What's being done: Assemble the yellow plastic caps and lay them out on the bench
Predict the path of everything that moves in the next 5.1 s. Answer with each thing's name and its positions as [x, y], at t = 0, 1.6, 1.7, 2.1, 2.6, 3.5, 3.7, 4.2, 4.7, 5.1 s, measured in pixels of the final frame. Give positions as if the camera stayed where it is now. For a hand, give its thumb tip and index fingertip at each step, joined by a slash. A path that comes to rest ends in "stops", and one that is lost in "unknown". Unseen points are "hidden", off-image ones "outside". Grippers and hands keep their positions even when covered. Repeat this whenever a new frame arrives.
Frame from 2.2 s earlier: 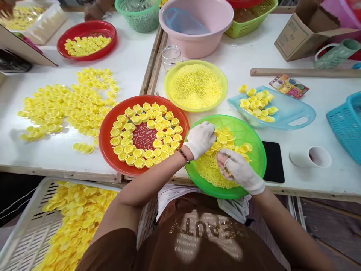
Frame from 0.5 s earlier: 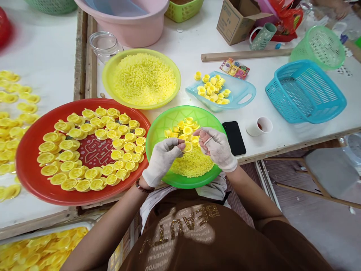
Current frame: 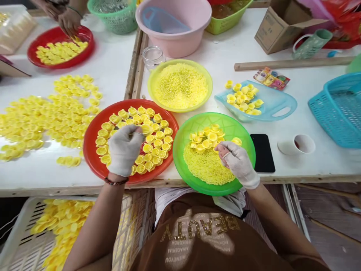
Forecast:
yellow plastic cap: hidden hidden hidden [213, 155] [213, 151] [211, 149] [211, 149] [210, 148] hidden hidden
left hand: [144, 131]/[145, 133] [207, 147]/[204, 148] unknown
right hand: [220, 147]/[216, 151] [238, 128]/[232, 140] [244, 125]/[234, 139] [248, 127]/[234, 141] [220, 151]/[216, 151] [216, 155]/[215, 155] [219, 151]/[219, 151] [221, 148]/[218, 145] [216, 151]/[214, 149] [214, 153]/[213, 152]

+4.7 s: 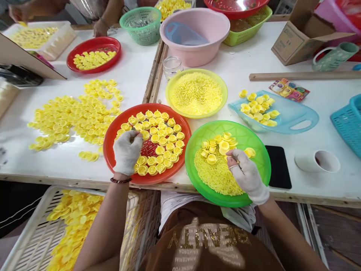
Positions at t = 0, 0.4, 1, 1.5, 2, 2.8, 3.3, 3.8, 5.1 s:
yellow plastic cap: hidden hidden hidden hidden [227, 159] [228, 160] [226, 158] [216, 156] hidden
right hand: [229, 160]/[227, 157] [227, 161]/[225, 160] [212, 182]/[215, 176] [236, 149]/[234, 156] [262, 138]/[250, 151] [246, 149]/[243, 156] [230, 159]/[231, 156] [232, 159]/[230, 157] [211, 180]/[212, 177]

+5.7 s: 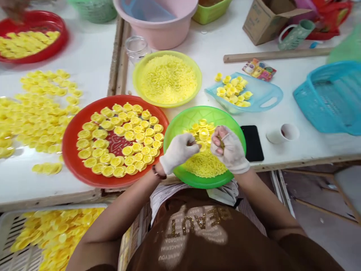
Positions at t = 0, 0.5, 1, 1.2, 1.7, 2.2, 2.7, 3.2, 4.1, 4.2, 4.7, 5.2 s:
yellow plastic cap: hidden hidden hidden hidden hidden hidden hidden hidden [207, 150] [207, 148] [207, 146] [123, 140]
left hand: [200, 146]/[196, 148] [210, 150]/[203, 150] stops
right hand: [220, 126]/[218, 136] [230, 121]/[223, 133] [213, 139]/[209, 143] [216, 137]/[211, 140] [213, 142]/[207, 138] [211, 143]/[207, 141] [203, 152]/[199, 152] [194, 167]/[196, 168] [230, 119]/[222, 130] [229, 123]/[223, 133] [212, 144]/[205, 144] [212, 144]/[207, 146]

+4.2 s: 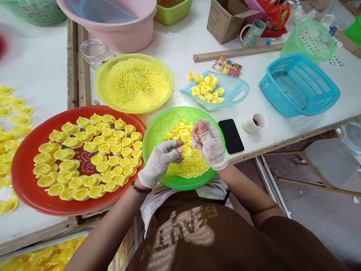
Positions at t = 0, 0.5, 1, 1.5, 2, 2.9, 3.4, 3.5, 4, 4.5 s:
yellow plastic cap: [186, 151] [186, 148] [90, 158] hidden hidden hidden hidden hidden hidden hidden
yellow plastic cap: hidden hidden hidden hidden hidden [183, 150] [180, 145] [178, 145] [179, 150] [83, 150]
left hand: [185, 150]/[183, 146] [184, 148]/[181, 147] [91, 159]/[93, 159] [81, 170]/[86, 170] [171, 139]/[176, 140] [184, 148]/[182, 152] [178, 143]/[176, 144] [176, 141]/[174, 145] [178, 148]/[176, 156] [75, 151]/[82, 151]
right hand: [200, 123]/[197, 133] [189, 146]/[184, 147] [189, 146]/[186, 148] [181, 154]/[179, 155] [174, 173]/[176, 170] [192, 118]/[187, 133] [194, 132]/[194, 139] [192, 135]/[194, 141] [184, 146]/[181, 147] [184, 147]/[184, 148]

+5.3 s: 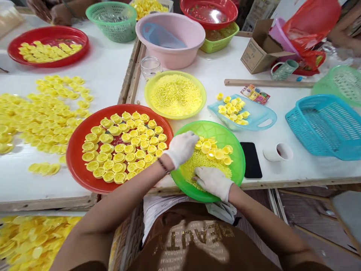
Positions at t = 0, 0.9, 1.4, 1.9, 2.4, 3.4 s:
yellow plastic cap: hidden [208, 160] [210, 159] [208, 157] [151, 136] hidden
left hand: [193, 142]/[196, 144] [211, 157]/[205, 161] [208, 158]/[204, 159] [206, 154]/[202, 159] [147, 136]/[148, 138] [101, 136]/[103, 134]
right hand: [192, 178]/[191, 170] [231, 136]/[222, 145] [234, 137]/[225, 146] [217, 153]/[208, 155] [216, 154]/[213, 157] [197, 174]/[195, 171]

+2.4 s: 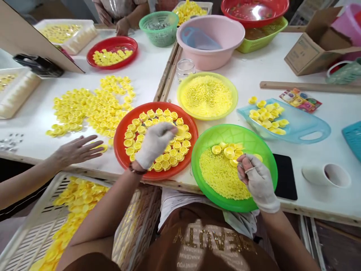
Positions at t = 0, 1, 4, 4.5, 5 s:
red round tray of yellow caps: [156, 141] [158, 141] [153, 60] stops
left hand: [177, 132]/[177, 134] [140, 126]/[141, 125] unknown
right hand: [244, 159]/[239, 162] [219, 176]/[216, 172] [213, 173]/[212, 174] [237, 150]/[229, 145] [213, 172]/[210, 164]

